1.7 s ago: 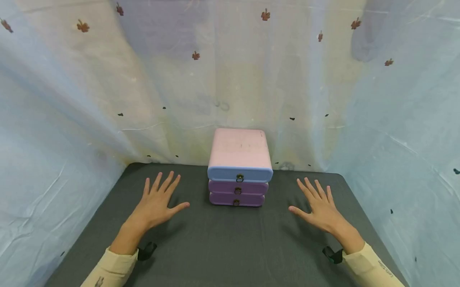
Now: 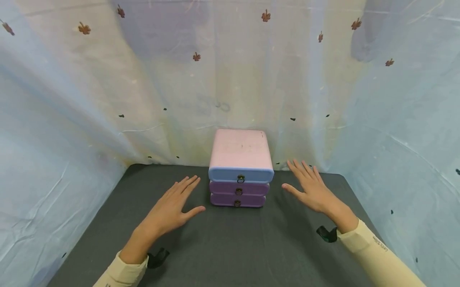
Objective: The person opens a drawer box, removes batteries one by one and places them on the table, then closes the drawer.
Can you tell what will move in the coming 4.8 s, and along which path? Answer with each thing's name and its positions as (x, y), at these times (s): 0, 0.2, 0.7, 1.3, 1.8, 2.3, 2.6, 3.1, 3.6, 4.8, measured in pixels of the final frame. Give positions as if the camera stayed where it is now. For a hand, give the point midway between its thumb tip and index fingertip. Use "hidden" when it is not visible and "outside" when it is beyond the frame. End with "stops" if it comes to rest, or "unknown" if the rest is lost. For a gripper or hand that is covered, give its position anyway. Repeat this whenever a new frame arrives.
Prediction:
left hand: (199, 194) (201, 194) (210, 196) (217, 196) (224, 195) (230, 193) (233, 193) (235, 192) (239, 192) (243, 185)

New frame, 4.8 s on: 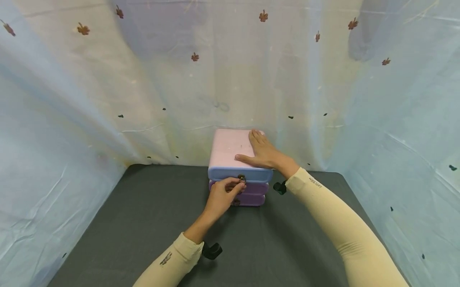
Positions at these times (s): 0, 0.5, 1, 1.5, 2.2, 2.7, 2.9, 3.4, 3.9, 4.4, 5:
blue plastic drawer: (240, 174) (240, 174) (240, 178) (241, 181) (242, 184) (242, 187) (242, 188) (242, 191) (242, 193) stops
left hand: (242, 184) (241, 186) (240, 190) (241, 194) (241, 201) (241, 207) (241, 208) (241, 212) (241, 217) (241, 222) (241, 226)

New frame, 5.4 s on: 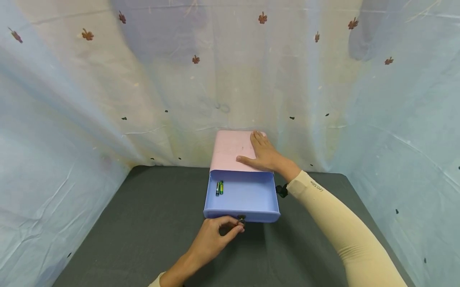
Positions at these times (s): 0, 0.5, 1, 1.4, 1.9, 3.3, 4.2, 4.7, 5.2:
left hand: (241, 229) (241, 232) (241, 236) (242, 238) (241, 240) (232, 239) (215, 213) (210, 197) (214, 193)

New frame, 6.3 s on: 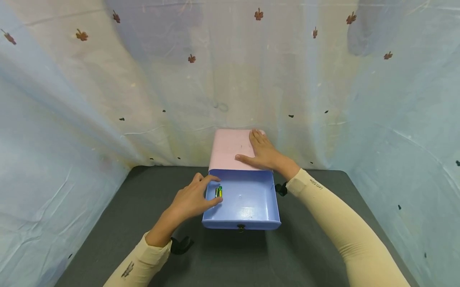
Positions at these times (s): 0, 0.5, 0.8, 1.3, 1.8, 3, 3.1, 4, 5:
green and yellow battery: (221, 192) (221, 192) (221, 192) (220, 192) (220, 193) (217, 187) (216, 186) (198, 181) (191, 188)
left hand: (218, 192) (218, 193) (219, 194) (218, 194) (218, 195) (215, 190) (214, 189) (195, 184) (189, 191)

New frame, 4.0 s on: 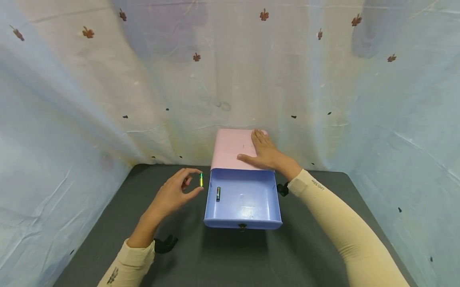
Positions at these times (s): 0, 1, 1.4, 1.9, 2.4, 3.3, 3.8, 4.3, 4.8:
green and yellow battery: (201, 179) (194, 187) (192, 191) (191, 195) stops
left hand: (198, 183) (191, 190) (189, 193) (188, 196) (187, 198) (188, 198) (187, 197) (189, 195) (194, 188)

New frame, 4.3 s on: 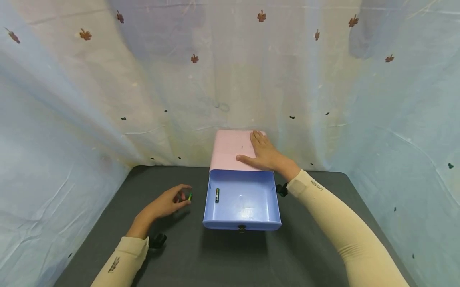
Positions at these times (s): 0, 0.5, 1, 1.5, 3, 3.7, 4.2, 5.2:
black battery with green markings: (217, 195) (217, 195) (217, 195) (217, 195) (217, 195) (217, 195) (217, 195) (213, 185)
left hand: (187, 196) (192, 189) (195, 184) (204, 184) (215, 194) (214, 197) (215, 198) (211, 189)

